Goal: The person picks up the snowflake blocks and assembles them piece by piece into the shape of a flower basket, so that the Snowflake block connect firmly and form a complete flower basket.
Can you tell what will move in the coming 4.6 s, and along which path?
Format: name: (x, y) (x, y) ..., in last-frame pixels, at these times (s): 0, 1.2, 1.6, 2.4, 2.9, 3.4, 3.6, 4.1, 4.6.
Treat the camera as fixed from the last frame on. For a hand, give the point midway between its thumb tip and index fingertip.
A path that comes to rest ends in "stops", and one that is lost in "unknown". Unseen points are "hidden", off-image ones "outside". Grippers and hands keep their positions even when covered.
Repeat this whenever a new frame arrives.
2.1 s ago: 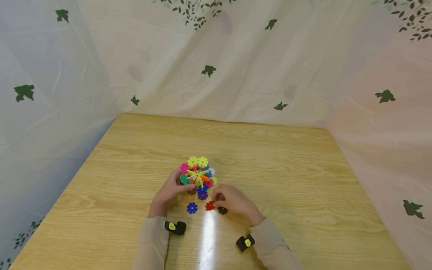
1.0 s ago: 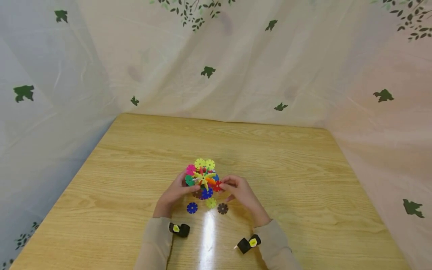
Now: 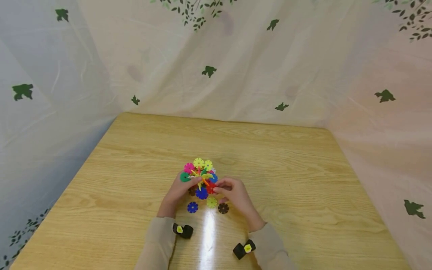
multicolored snowflake block basket: (199, 178) (203, 178) (202, 179) (205, 177) (205, 176) (203, 176) (204, 175) (205, 172) (193, 168)
red snowflake block: (211, 188) (212, 186) (212, 187) (218, 185) (217, 185) (214, 185) (214, 185) (215, 184) (205, 179)
left hand: (202, 175) (206, 175) (206, 175) (209, 176) (209, 177) (208, 176) (207, 173) (205, 171) (193, 167)

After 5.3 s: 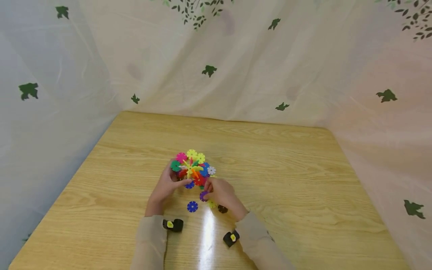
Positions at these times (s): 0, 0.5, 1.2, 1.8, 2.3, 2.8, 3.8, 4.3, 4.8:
multicolored snowflake block basket: (190, 169) (195, 170) (204, 172) (206, 173) (206, 172) (210, 174) (218, 184) stops
red snowflake block: (200, 181) (206, 181) (212, 182) (213, 185) (214, 184) (221, 181) hidden hidden hidden
purple snowflake block: (204, 196) (220, 169) (219, 172) (219, 174) (220, 173) (225, 170) (224, 171) (222, 172) (221, 172)
left hand: (189, 167) (195, 168) (204, 171) (206, 172) (208, 172) (210, 173) (215, 182) stops
right hand: (206, 192) (222, 167) (222, 169) (223, 172) (223, 170) (228, 166) (225, 164) stops

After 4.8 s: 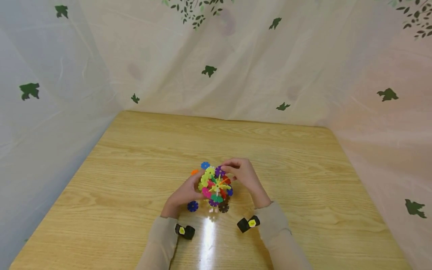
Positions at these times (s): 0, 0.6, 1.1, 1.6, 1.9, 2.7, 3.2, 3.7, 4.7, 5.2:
multicolored snowflake block basket: (216, 185) (217, 187) (203, 180) (185, 173) (189, 174) (198, 175) (202, 175) (205, 176) (202, 172) (197, 171)
purple snowflake block: (220, 172) (219, 173) (205, 164) (184, 156) (188, 158) (197, 159) (201, 159) (204, 161) (199, 157) (193, 156)
brown snowflake block: (223, 207) (223, 207) (223, 207) (223, 207) (225, 209) (223, 178) (218, 181) (218, 182) (216, 176) (210, 175)
left hand: (214, 183) (214, 184) (199, 177) (181, 171) (185, 172) (193, 173) (197, 173) (201, 175) (196, 170) (190, 169)
right hand: (222, 166) (221, 167) (222, 173) (223, 206) (225, 208) (225, 178) (222, 179) (223, 180) (222, 178) (215, 203)

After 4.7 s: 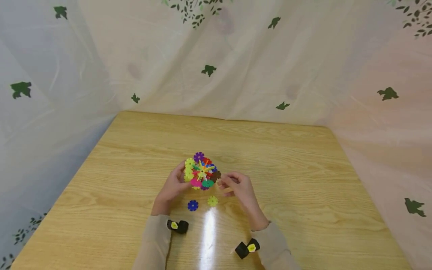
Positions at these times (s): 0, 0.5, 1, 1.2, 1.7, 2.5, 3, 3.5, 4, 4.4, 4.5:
multicolored snowflake block basket: (202, 172) (197, 171) (197, 173) (199, 174) (203, 178) (206, 177) (205, 175) (207, 175) (186, 167) (176, 165) (176, 165)
purple snowflake block: (199, 157) (193, 156) (195, 157) (198, 159) (203, 163) (207, 163) (208, 161) (209, 161) (185, 152) (175, 151) (174, 151)
brown snowflake block: (216, 176) (210, 175) (210, 177) (212, 178) (217, 184) (218, 184) (218, 182) (220, 182) (198, 172) (188, 171) (188, 171)
yellow snowflake block: (213, 201) (213, 204) (218, 189) (223, 173) (221, 176) (221, 174) (220, 172) (220, 172) (198, 162) (189, 160) (188, 159)
left hand: (195, 170) (190, 169) (191, 170) (193, 172) (199, 176) (201, 175) (200, 175) (202, 173) (180, 165) (169, 164) (169, 164)
right hand: (222, 178) (215, 203) (222, 186) (227, 172) (225, 172) (225, 170) (223, 169) (224, 169) (203, 188) (189, 202) (190, 202)

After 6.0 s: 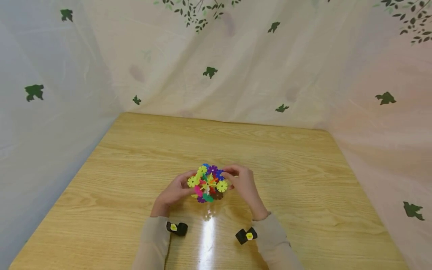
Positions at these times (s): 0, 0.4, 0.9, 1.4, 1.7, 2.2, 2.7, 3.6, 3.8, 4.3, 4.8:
multicolored snowflake block basket: (208, 184) (210, 184) (211, 185) (211, 184) (213, 184) (219, 183) (249, 173) (266, 173) stops
purple snowflake block: (213, 170) (216, 171) (217, 172) (217, 171) (218, 171) (225, 170) (258, 164) (275, 166) stops
brown snowflake block: (218, 195) (221, 195) (221, 196) (221, 195) (222, 195) (226, 194) (253, 184) (267, 184) stops
yellow snowflake block: (222, 186) (225, 186) (225, 188) (226, 186) (228, 186) (232, 187) (260, 179) (276, 178) stops
dark blue snowflake block: (220, 175) (223, 175) (227, 172) (224, 175) (224, 175) (231, 177) (262, 171) (278, 172) stops
right hand: (222, 172) (225, 172) (229, 170) (226, 171) (227, 172) (236, 173) (266, 168) (282, 167) (270, 167) (210, 186) (213, 182)

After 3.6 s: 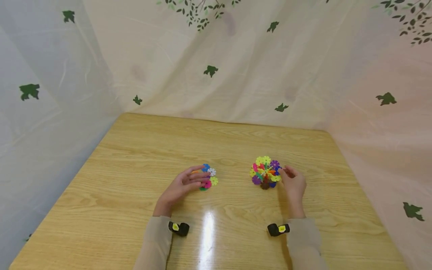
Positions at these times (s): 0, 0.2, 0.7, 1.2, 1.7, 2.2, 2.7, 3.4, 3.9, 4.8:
pink snowflake block: (207, 184) (207, 184) (207, 184) (210, 181) (211, 179) (212, 177) (213, 178) (213, 179) (216, 176) (218, 172)
orange and yellow snowflake block pair: (197, 177) (197, 177) (197, 177) (196, 178) (195, 178) (196, 176) (202, 177) (203, 177) (204, 172) (204, 170)
right hand: (282, 167) (269, 166) (209, 184) (212, 180) (212, 179) (213, 179) (214, 179) (213, 181) (216, 177) (218, 172)

